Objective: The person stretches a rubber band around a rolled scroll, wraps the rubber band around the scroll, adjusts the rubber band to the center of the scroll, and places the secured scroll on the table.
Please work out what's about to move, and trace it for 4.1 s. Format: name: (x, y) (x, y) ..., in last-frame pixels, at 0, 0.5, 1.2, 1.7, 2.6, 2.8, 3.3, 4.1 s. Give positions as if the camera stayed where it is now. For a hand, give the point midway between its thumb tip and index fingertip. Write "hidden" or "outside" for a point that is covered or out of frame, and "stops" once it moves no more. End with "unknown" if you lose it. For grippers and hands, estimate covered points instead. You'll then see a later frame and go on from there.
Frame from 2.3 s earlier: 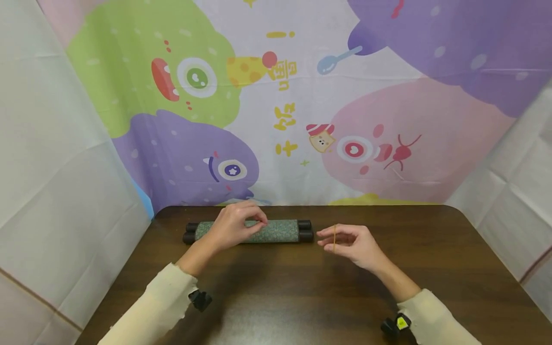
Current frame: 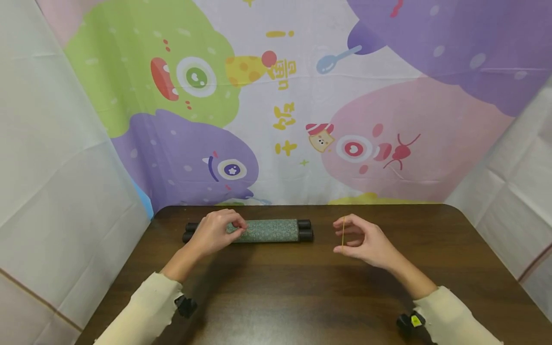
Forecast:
left hand: (244, 226) (243, 227) (237, 227) (228, 225) (224, 225) (224, 226) (230, 228) (233, 228)

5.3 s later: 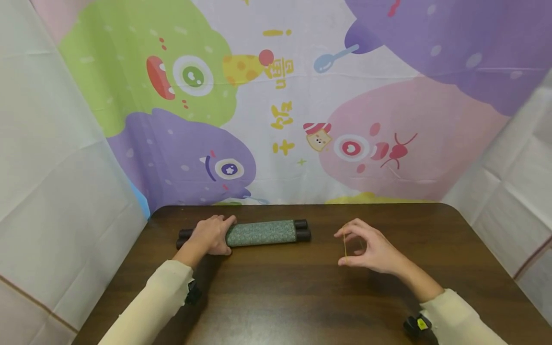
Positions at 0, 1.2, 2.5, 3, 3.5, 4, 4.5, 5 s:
yellow rubber band: (345, 246) (345, 241) (348, 243) (349, 242) (350, 241) (351, 242) stops
left hand: (233, 234) (233, 233) (232, 232) (228, 231) (224, 235) (224, 232) (225, 228) (227, 225)
right hand: (331, 246) (333, 239) (333, 241) (334, 239) (334, 239) (335, 238) stops

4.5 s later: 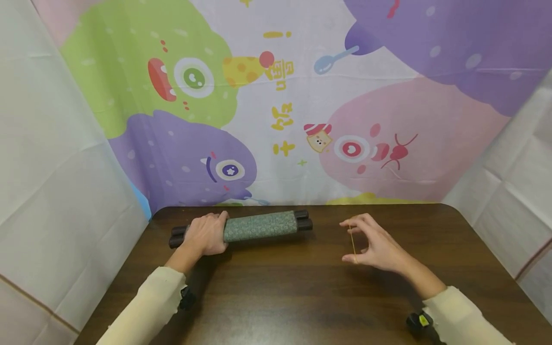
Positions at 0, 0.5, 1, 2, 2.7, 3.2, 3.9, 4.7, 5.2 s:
green patterned rolled scroll: (241, 229) (244, 227) (250, 230) (260, 232) (264, 234) (270, 235) (276, 236) stops
yellow rubber band: (353, 242) (355, 240) (356, 238) (353, 237) (348, 237) (345, 237) (342, 237) stops
left hand: (226, 228) (228, 226) (233, 229) (242, 231) (245, 232) (250, 232) (255, 232) (257, 233) (259, 235)
right hand: (336, 238) (338, 237) (338, 234) (332, 232) (328, 231) (326, 231) (323, 230) (321, 232) (322, 237)

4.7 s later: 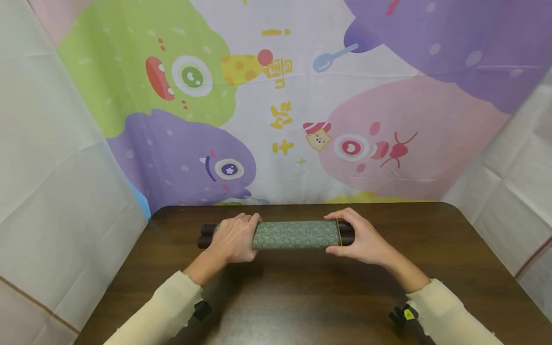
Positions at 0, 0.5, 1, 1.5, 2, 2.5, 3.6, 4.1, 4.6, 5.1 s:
yellow rubber band: (339, 234) (339, 237) (341, 239) (340, 239) (340, 236) (341, 232) (342, 229) (342, 231) (330, 233) (324, 227)
right hand: (321, 231) (322, 236) (324, 238) (323, 236) (321, 232) (324, 229) (330, 228) (328, 230) (327, 232) (330, 223)

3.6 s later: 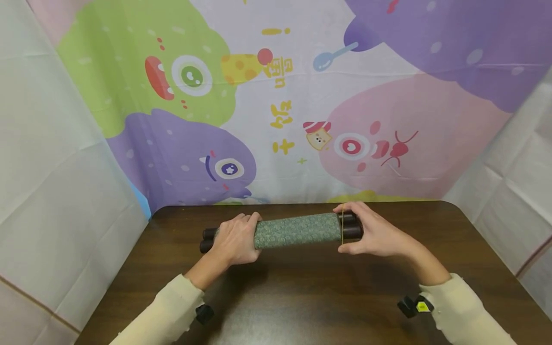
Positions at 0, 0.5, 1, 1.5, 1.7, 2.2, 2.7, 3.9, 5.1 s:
green patterned rolled scroll: (281, 233) (281, 235) (281, 236) (277, 233) (273, 230) (268, 223) (271, 223) (280, 229) (274, 222)
yellow rubber band: (342, 228) (342, 230) (330, 232) (324, 226) (320, 222) (311, 209) (313, 210) (326, 218) (318, 220)
right hand: (331, 228) (328, 229) (327, 231) (330, 223) (334, 218) (338, 220) (328, 233) (324, 240) (321, 244)

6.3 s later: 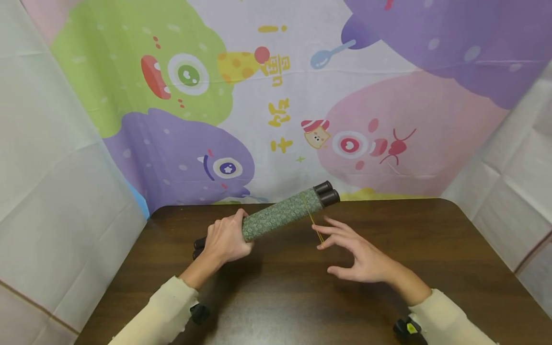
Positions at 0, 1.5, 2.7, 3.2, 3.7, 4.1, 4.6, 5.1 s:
green patterned rolled scroll: (267, 220) (270, 224) stops
yellow rubber band: (314, 224) (315, 228) (320, 228) (320, 225) (321, 234) (321, 241) (319, 235) (319, 239)
right hand: (319, 256) (313, 257) (320, 246) (320, 233) (311, 246) (309, 255) (306, 245) (306, 252)

